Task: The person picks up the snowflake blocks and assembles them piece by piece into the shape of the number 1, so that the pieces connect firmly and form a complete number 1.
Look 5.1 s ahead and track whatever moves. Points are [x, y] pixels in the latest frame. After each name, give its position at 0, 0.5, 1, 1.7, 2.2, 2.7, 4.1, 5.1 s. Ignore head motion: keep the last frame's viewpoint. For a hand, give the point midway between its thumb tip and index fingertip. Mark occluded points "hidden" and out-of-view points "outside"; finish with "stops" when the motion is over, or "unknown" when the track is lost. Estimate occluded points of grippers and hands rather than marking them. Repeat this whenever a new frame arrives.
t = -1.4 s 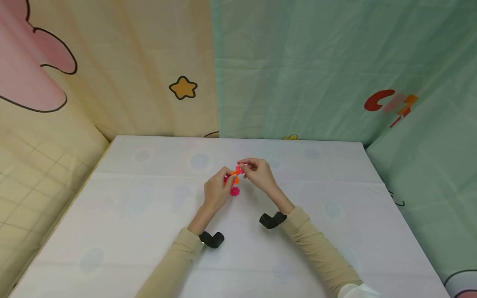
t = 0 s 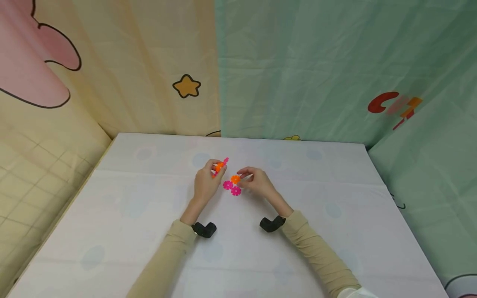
pink and orange snowflake block chain: [219, 167] [220, 165] [222, 167] [226, 171] [229, 174] [232, 177] [235, 178] [232, 180]
pink snowflake block: [236, 191] [235, 191] [237, 190] [242, 186] [248, 173] [248, 167] [248, 169] [242, 172]
left hand: [222, 165] [222, 163] [225, 165] [230, 169] [234, 173] [237, 176] [241, 177] [237, 176]
right hand: [236, 180] [232, 189] [233, 192] [241, 186] [247, 170] [248, 164] [247, 167] [244, 169]

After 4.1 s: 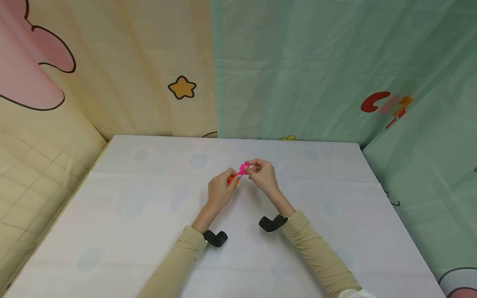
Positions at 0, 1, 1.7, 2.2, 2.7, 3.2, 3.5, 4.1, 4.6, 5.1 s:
pink and orange snowflake block chain: [232, 178] [228, 180] [218, 177] [215, 176] [214, 176] [216, 176] [217, 177] [222, 177] [227, 177] [230, 177]
pink snowflake block: [244, 169] [238, 172] [225, 169] [223, 168] [223, 168] [225, 170] [226, 171] [230, 173] [235, 174] [237, 173]
orange snowflake block: [232, 179] [232, 179] [232, 179] [232, 179] [232, 179] [232, 179] [233, 180] [242, 177] [247, 170] [249, 167]
left hand: [237, 177] [233, 176] [221, 174] [218, 172] [219, 173] [220, 174] [222, 174] [227, 175] [232, 177] [235, 176]
right hand: [243, 167] [240, 169] [238, 171] [233, 176] [230, 179] [230, 181] [232, 181] [241, 176] [246, 170] [248, 165]

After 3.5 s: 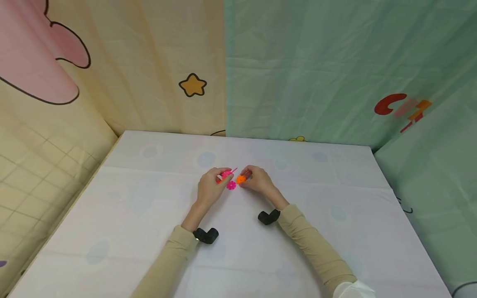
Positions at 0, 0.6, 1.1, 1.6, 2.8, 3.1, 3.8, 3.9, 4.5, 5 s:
pink and orange snowflake block chain: [225, 175] [230, 176] [235, 176] [238, 176] [241, 176] [240, 176] [239, 178] [238, 178] [226, 174] [220, 174]
pink snowflake block: [234, 171] [238, 172] [243, 173] [245, 172] [248, 172] [247, 173] [245, 175] [243, 175] [230, 169] [224, 170]
orange snowflake block: [241, 180] [250, 176] [255, 170] [257, 167] [253, 168] [253, 169] [249, 171] [247, 171] [236, 166] [229, 166]
left hand: [230, 173] [235, 174] [240, 176] [243, 175] [246, 176] [244, 177] [245, 175] [243, 175] [230, 170] [225, 170]
right hand: [239, 181] [248, 176] [254, 169] [256, 165] [252, 165] [251, 166] [250, 167] [249, 167] [243, 173] [234, 180]

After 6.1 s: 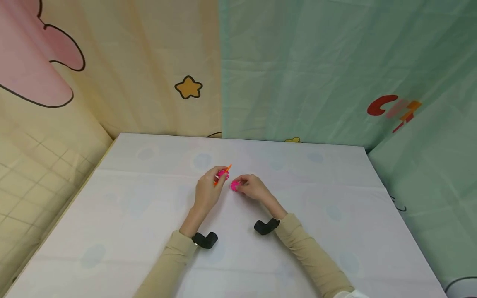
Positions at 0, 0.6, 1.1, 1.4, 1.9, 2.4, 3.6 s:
pink and orange snowflake block chain: [221, 175] [227, 176] [235, 177] [235, 177] [236, 177] [238, 178] [241, 192]
pink snowflake block: [225, 172] [231, 174] [238, 177] [238, 176] [238, 176] [239, 178] [249, 176]
orange snowflake block: [229, 167] [235, 169] [243, 172] [244, 171] [244, 170] [243, 172] [253, 168]
pink snowflake block: [235, 185] [247, 173] [252, 163] [250, 163] [248, 165] [248, 166] [256, 162]
left hand: [225, 172] [231, 174] [240, 175] [240, 175] [241, 175] [241, 176] [244, 181]
right hand: [233, 186] [246, 172] [251, 161] [250, 160] [247, 162] [246, 164] [257, 160]

